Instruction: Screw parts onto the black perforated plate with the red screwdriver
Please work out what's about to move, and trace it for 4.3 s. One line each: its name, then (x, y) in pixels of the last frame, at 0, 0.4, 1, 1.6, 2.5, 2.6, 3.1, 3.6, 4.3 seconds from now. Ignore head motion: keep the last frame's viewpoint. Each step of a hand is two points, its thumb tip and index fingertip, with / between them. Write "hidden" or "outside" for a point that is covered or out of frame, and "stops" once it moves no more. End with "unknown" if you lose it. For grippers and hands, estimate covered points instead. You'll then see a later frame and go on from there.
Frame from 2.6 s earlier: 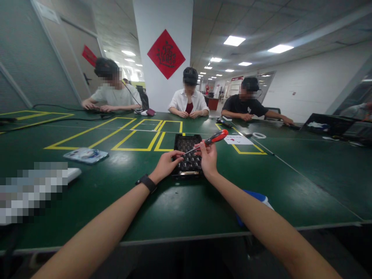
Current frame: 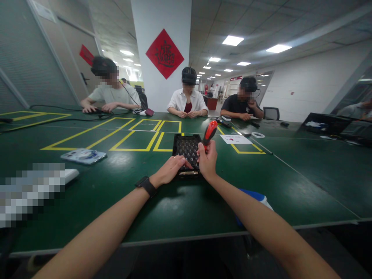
red and black screwdriver: hidden (212, 138) (217, 144) (211, 140) (201, 137) stops
left hand: (185, 158)/(192, 168) (185, 159)/(194, 166) (180, 156)/(187, 152) (182, 153)/(183, 143) (192, 161)/(192, 162) (192, 161)/(193, 163) (194, 165)/(191, 164) stops

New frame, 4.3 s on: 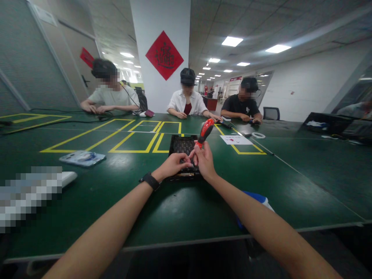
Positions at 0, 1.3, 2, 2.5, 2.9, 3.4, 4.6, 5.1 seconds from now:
red and black screwdriver: (202, 139) (200, 139) (201, 140) (201, 139) (201, 139) (202, 142) (212, 138) (211, 139)
left hand: (193, 165)/(190, 166) (192, 165)/(193, 167) (193, 165)/(192, 164) (192, 163)/(193, 166) (193, 165)/(189, 167) (194, 167)/(191, 166) (191, 157)/(190, 160) (191, 158)/(190, 161)
right hand: (198, 147)/(196, 143) (200, 146)/(196, 143) (199, 147)/(198, 143) (200, 147)/(198, 142) (199, 147)/(197, 142) (199, 148)/(196, 144) (207, 141)/(207, 140) (208, 142)/(207, 141)

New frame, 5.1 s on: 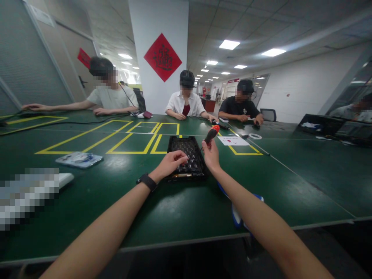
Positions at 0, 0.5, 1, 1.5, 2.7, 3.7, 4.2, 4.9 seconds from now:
left hand: (188, 158)/(187, 161) (186, 162)/(188, 156) (183, 161)/(188, 155) (183, 158)/(187, 152) (185, 159)/(187, 157) stops

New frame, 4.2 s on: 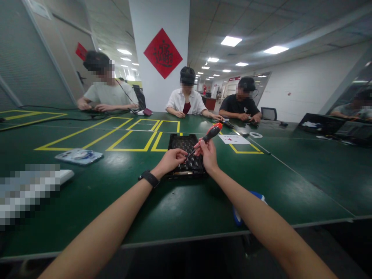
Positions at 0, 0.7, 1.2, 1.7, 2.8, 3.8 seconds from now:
red and black screwdriver: (206, 139) (208, 139) (206, 138) (196, 144) (196, 144) (207, 139)
left hand: (185, 160)/(188, 156) (184, 160)/(186, 154) (184, 161)/(187, 154) (186, 159)/(187, 154) (184, 155)/(186, 155) (185, 151)/(188, 160)
right hand: (203, 141)/(201, 140) (206, 141)/(204, 140) (202, 142)/(200, 140) (191, 153)/(189, 147) (191, 153)/(190, 145) (204, 144)/(202, 143)

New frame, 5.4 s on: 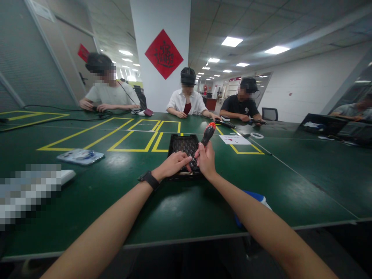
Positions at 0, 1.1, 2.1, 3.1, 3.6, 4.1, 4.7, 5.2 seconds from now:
red and black screwdriver: (204, 141) (196, 139) (204, 143) (200, 138) (200, 139) (202, 139) (199, 139) (198, 139)
left hand: (192, 159)/(192, 170) (194, 164)/(195, 166) (196, 166)/(193, 165) stops

